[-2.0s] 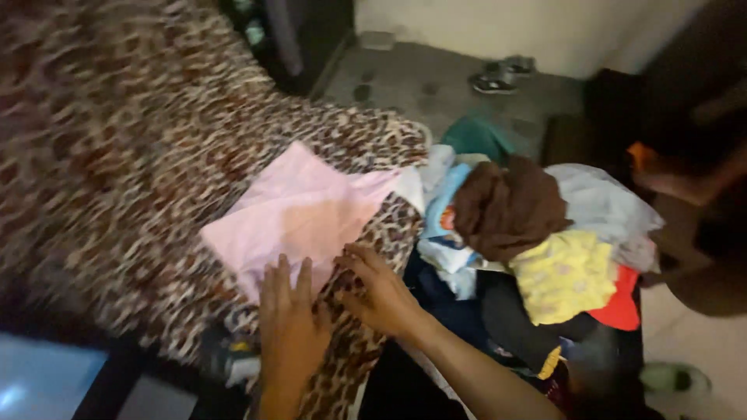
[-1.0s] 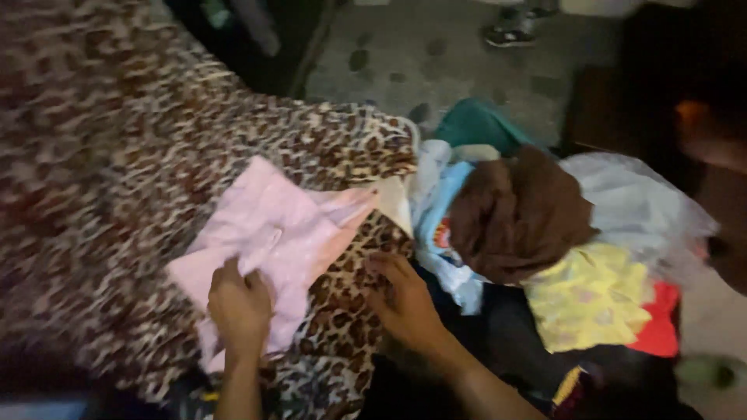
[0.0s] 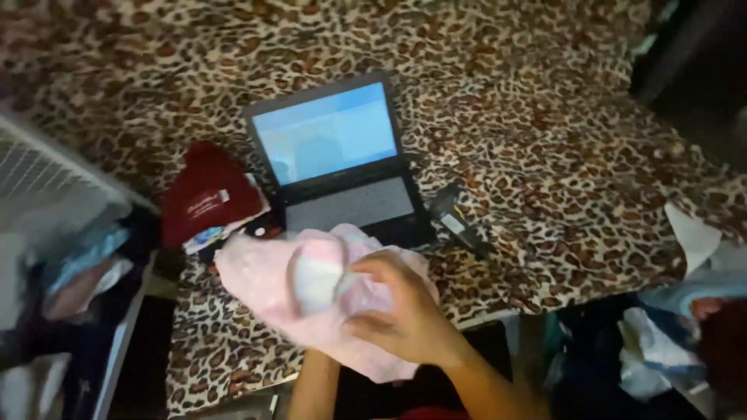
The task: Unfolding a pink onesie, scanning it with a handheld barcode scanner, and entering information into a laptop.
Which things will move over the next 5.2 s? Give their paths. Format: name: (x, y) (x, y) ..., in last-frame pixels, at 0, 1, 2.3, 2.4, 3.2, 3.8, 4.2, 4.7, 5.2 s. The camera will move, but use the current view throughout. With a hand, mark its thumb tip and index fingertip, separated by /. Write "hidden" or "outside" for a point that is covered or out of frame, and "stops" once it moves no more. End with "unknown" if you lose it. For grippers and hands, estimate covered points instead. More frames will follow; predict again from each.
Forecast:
pink polka-dot onesie: (321, 297) (346, 289) (350, 282) (345, 284) (355, 271) (354, 273) (351, 255) (358, 276) (340, 256)
left hand: (335, 307)/(362, 287) (290, 289)/(298, 275) (267, 306)/(245, 324) (257, 304)/(239, 314) (299, 259)/(287, 254) (342, 266)/(318, 241) (337, 264)/(315, 240) (298, 344)/(262, 337) (281, 323)/(253, 300)
right hand: (345, 325)/(353, 270) (388, 257)/(396, 218) (437, 237)/(442, 221) (440, 237)/(441, 217) (411, 233)/(418, 223) (413, 211)/(435, 199) (445, 140)/(455, 121) (379, 369)/(380, 321) (411, 274)/(412, 297)

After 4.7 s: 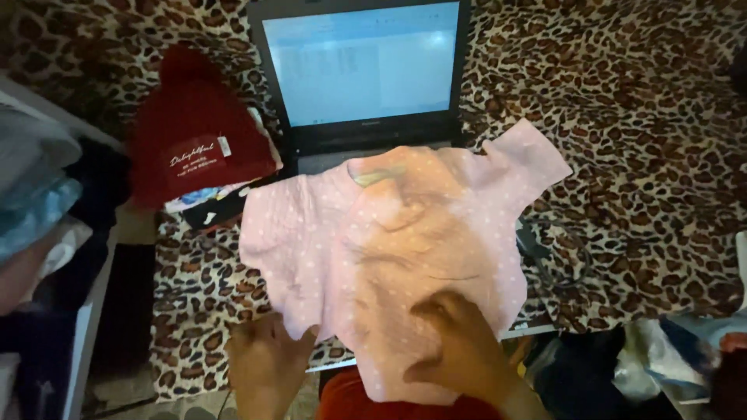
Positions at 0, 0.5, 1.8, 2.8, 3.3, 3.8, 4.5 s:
left hand: (314, 325)/(270, 311) (311, 328)/(271, 288) (332, 245)/(331, 231) (348, 188)/(335, 190) (365, 193)/(361, 179) (380, 198)/(367, 223) (376, 199)/(364, 221)
right hand: (409, 370)/(416, 317) (470, 278)/(464, 302) (410, 246)/(410, 227) (377, 215)/(382, 217) (393, 214)/(396, 224) (373, 218)/(384, 218) (370, 226)/(386, 222)

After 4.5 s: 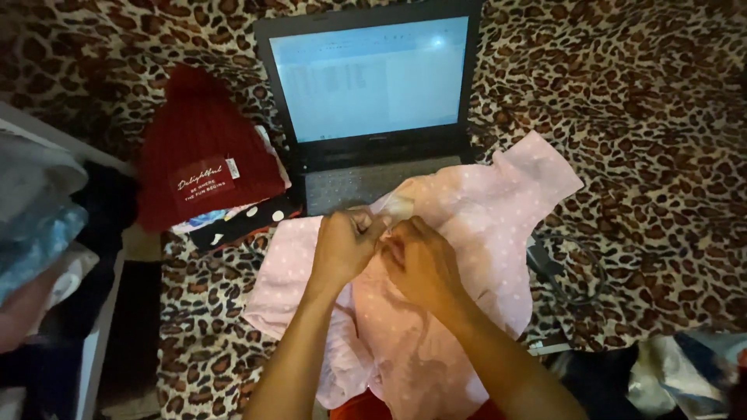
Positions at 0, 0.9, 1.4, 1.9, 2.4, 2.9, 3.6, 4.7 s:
left hand: (386, 219)/(375, 242) (374, 198)/(371, 210) (373, 248)/(362, 230) (359, 230)/(351, 220) (361, 265)/(341, 257) (351, 266)/(352, 257) (357, 268)/(364, 261) (370, 221)/(368, 221)
right hand: (381, 247)/(397, 243) (406, 233)/(415, 252) (384, 280)/(386, 260) (385, 295)/(389, 287) (400, 280)/(400, 278) (372, 272)/(380, 272) (369, 266)/(371, 259) (405, 239)/(400, 231)

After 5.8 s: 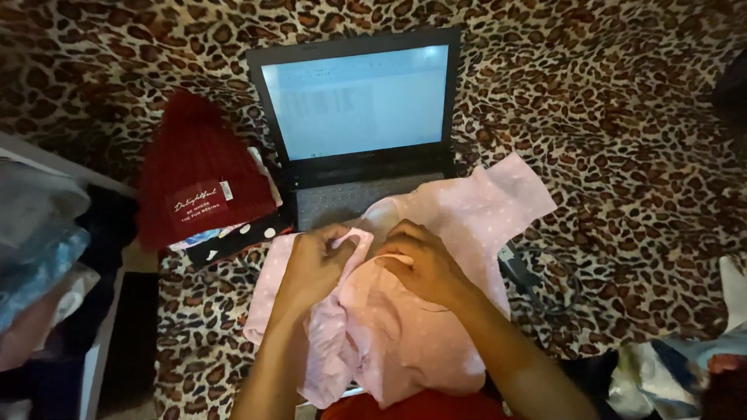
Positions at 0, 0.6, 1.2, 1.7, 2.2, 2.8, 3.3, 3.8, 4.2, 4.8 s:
pink polka-dot onesie: (391, 292) (391, 294) (388, 296) (392, 295) (393, 293) (395, 258) (397, 273) (399, 277) (401, 274) (390, 286)
left hand: (354, 242)/(362, 242) (356, 246)/(364, 244) (364, 257)/(377, 253) (369, 255)/(376, 257) (311, 266)/(281, 240) (283, 222)/(256, 217) (336, 346)/(318, 324) (292, 339)/(288, 336) (327, 356)/(290, 327) (335, 372)/(330, 356)
right hand: (380, 258)/(378, 257) (384, 256)/(380, 254) (376, 255)/(376, 248) (377, 257)/(376, 250) (432, 226)/(424, 188) (477, 166)/(499, 142) (469, 320)/(504, 319) (534, 300)/(550, 285) (397, 395)/(395, 351) (520, 285)/(540, 281)

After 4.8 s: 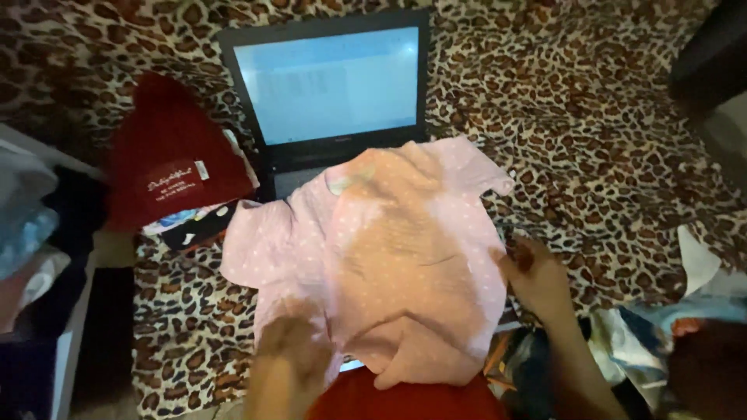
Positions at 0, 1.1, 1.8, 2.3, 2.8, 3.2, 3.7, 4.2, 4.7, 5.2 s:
pink polka-dot onesie: (373, 262) (378, 270) (378, 270) (378, 270) (378, 270) (378, 271) (381, 291) (385, 294) (379, 290) (379, 290)
black handheld barcode scanner: hidden (517, 228) (510, 195) (458, 203) (461, 214) (517, 206) stops
left hand: (321, 345)/(315, 330) (395, 245)/(379, 213) (392, 244)/(378, 216) (390, 243)/(376, 220) (386, 242)/(372, 217) (365, 228)/(325, 179) (375, 255)/(360, 237) (366, 261)/(345, 238) (344, 239)/(342, 217) (333, 218)/(314, 207)
right hand: (497, 254)/(515, 251) (506, 237)/(520, 219) (514, 228)/(518, 204) (460, 230)/(475, 229) (463, 237)/(478, 221) (497, 225)/(541, 199) (409, 225)/(422, 223) (414, 225)/(415, 197) stops

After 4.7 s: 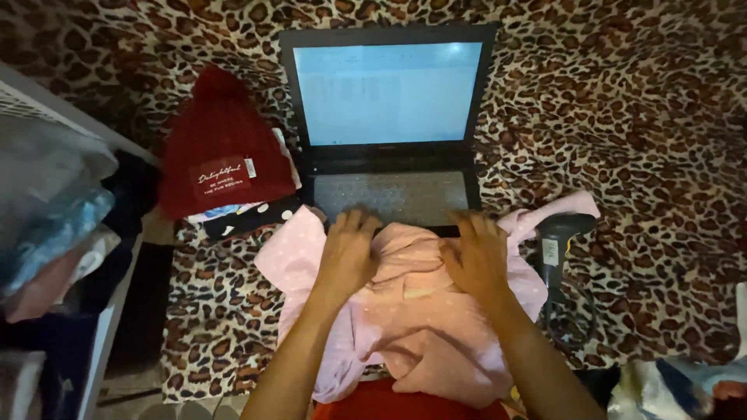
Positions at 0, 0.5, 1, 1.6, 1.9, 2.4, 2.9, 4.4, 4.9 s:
left hand: (373, 248)/(374, 226) (364, 226)/(347, 213) (363, 230)/(347, 208) (365, 228)/(341, 195) (372, 226)/(340, 187) (357, 226)/(347, 218) (379, 246)/(372, 232) (366, 229)/(351, 213) (359, 232)/(351, 213)
right hand: (443, 244)/(452, 214) (443, 244)/(450, 216) (440, 243)/(449, 208) (413, 231)/(415, 211) (375, 215)/(380, 194) (416, 238)/(433, 204) (448, 238)/(459, 223) (444, 220)/(466, 200) (434, 223)/(453, 210)

